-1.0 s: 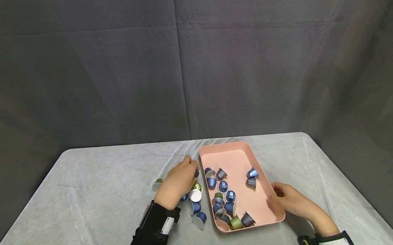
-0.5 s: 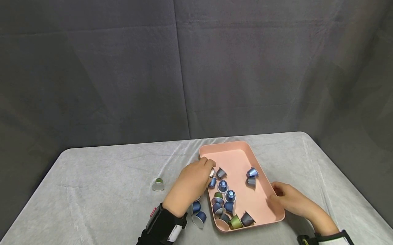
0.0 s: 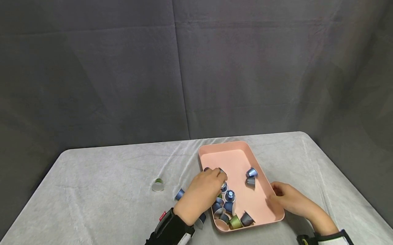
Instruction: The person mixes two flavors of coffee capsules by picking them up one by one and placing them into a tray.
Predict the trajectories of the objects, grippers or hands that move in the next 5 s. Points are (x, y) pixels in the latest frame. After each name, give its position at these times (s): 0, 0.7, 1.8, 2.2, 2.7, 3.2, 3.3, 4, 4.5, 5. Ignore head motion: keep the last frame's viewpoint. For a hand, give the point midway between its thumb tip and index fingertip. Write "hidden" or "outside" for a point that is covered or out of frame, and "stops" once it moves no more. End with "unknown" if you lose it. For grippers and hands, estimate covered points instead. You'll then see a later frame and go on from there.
green coffee capsule: (158, 185) (158, 185) hidden hidden (159, 181) (162, 181) (163, 180) (183, 174) (198, 172) (212, 178)
left hand: (221, 181) (216, 181) (176, 172) (166, 177) (164, 181) (164, 179) (163, 179) (186, 171) (201, 171) (214, 174)

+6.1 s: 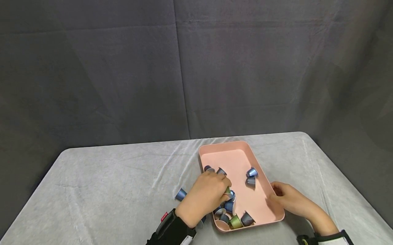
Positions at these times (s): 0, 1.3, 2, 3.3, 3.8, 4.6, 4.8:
blue coffee capsule: (181, 195) (181, 195) hidden (185, 195) (184, 192) (184, 182) (187, 180)
left hand: (227, 189) (226, 189) (214, 176) (185, 192) (184, 192) (185, 184) (189, 180)

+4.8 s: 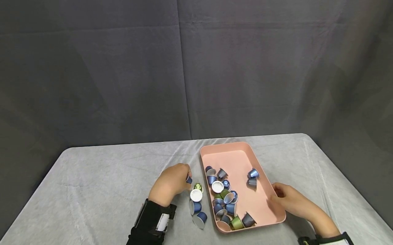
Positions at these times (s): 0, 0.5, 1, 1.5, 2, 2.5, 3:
blue coffee capsule: (189, 180) (195, 177) (206, 175) (227, 185) (238, 195) (246, 202) (246, 202)
left hand: (191, 181) (196, 177) (209, 176) (227, 182) (236, 191) (239, 194) (239, 195)

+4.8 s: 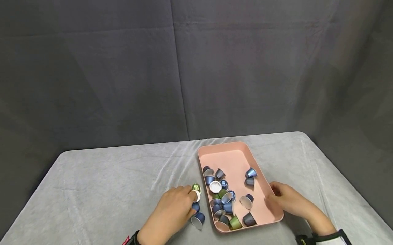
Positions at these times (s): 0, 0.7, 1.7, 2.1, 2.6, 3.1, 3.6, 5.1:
blue coffee capsule: (195, 208) (196, 211) (197, 199) (204, 198) (218, 209) (229, 213) (232, 213) (232, 213)
left hand: (196, 202) (196, 207) (198, 195) (205, 194) (217, 202) (229, 214) (227, 213) (203, 216)

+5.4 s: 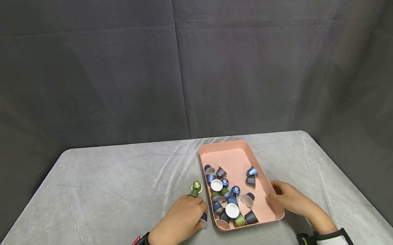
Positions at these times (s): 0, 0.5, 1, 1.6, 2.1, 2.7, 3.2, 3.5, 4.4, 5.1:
blue coffee capsule: (203, 219) (202, 206) (208, 201) (223, 212) (226, 209) stops
left hand: (204, 215) (202, 203) (210, 195) (223, 202) (220, 199) (201, 188) (199, 192) (200, 194) (205, 196) unknown

